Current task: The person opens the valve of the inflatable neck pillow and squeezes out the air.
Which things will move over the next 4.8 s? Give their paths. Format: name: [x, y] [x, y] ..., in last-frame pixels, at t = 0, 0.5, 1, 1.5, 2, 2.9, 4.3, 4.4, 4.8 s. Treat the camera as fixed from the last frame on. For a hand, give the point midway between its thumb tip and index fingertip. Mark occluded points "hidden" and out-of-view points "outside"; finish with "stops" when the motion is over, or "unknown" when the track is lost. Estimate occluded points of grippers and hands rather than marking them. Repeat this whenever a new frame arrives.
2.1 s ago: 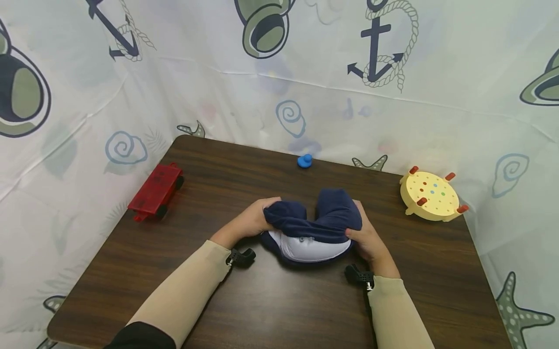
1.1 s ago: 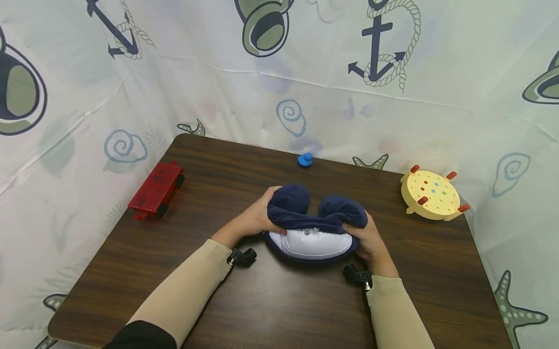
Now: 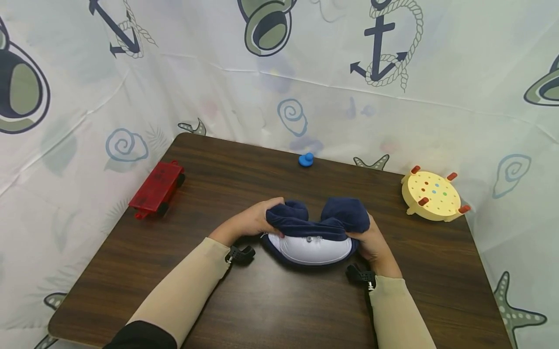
navy inflatable neck pillow: [313, 234] [314, 222] [305, 237] [304, 241] [309, 238] [304, 223] [308, 228] [309, 227] [306, 221]
left hand: [278, 226] [274, 196] [267, 193] [274, 194] [267, 186] [272, 199] [282, 204] [279, 201] [272, 189]
right hand: [327, 219] [349, 204] [344, 207] [339, 200] [351, 206] [327, 211] [330, 214] [332, 213] [342, 204]

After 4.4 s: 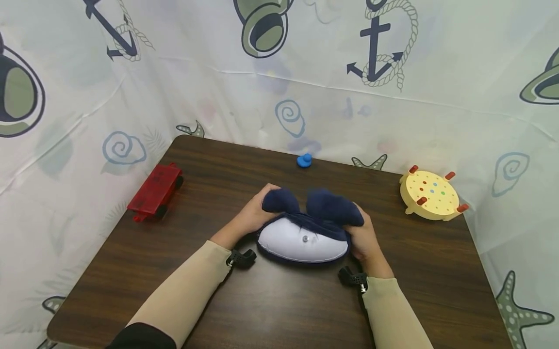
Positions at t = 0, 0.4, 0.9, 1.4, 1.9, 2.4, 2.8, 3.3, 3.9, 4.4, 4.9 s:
navy inflatable neck pillow: [307, 228] [304, 221] [305, 232] [312, 210] [311, 218] [314, 223] [314, 217] [312, 219] [312, 220] [310, 225] [309, 225]
left hand: [277, 202] [270, 190] [275, 205] [265, 187] [270, 192] [271, 196] [272, 189] [284, 213] [284, 209] [289, 222] [287, 219]
right hand: [331, 214] [340, 204] [329, 206] [359, 197] [339, 206] [345, 203] [348, 199] [325, 215] [328, 209] [318, 222] [317, 222]

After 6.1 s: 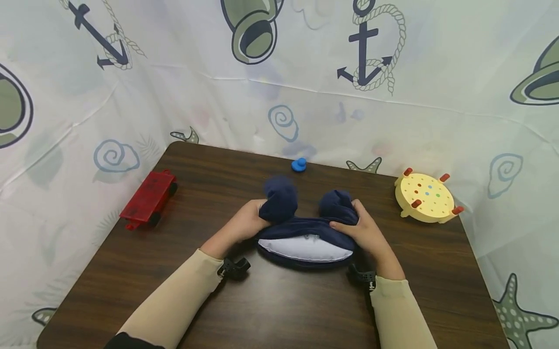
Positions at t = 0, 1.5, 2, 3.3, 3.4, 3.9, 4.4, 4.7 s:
navy inflatable neck pillow: [307, 230] [315, 220] [302, 222] [297, 234] [297, 236] [297, 233] stops
left hand: [268, 219] [279, 200] [269, 210] [276, 215] [276, 217] [278, 221] [276, 216] [276, 217]
right hand: [329, 216] [330, 204] [327, 212] [305, 233] [304, 229] [287, 235] [286, 233] [290, 246]

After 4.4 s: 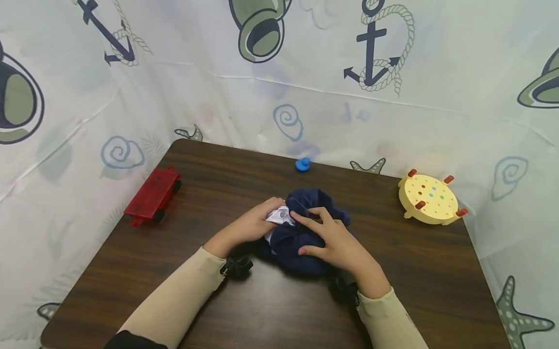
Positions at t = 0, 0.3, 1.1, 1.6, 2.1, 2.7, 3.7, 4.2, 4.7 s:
left hand: [280, 215] [280, 216] [284, 227] [282, 224] [271, 232] [273, 214] [274, 225] [270, 217] [271, 212]
right hand: [290, 232] [294, 245] [299, 233] [298, 236] [292, 241] [303, 226] [314, 233] [308, 233] [297, 226]

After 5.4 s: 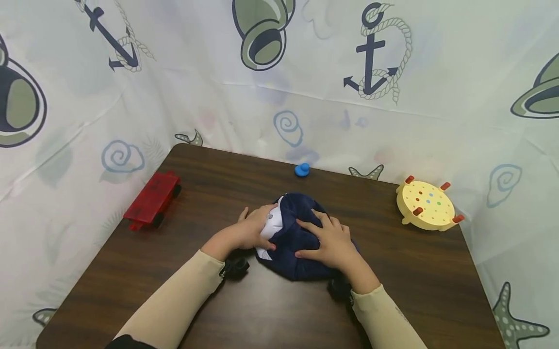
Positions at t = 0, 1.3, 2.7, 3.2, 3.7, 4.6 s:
left hand: [270, 224] [275, 225] [278, 218] [277, 224] [278, 228] [281, 218]
right hand: [288, 236] [306, 241] [302, 245] [311, 238] [310, 241] [306, 237]

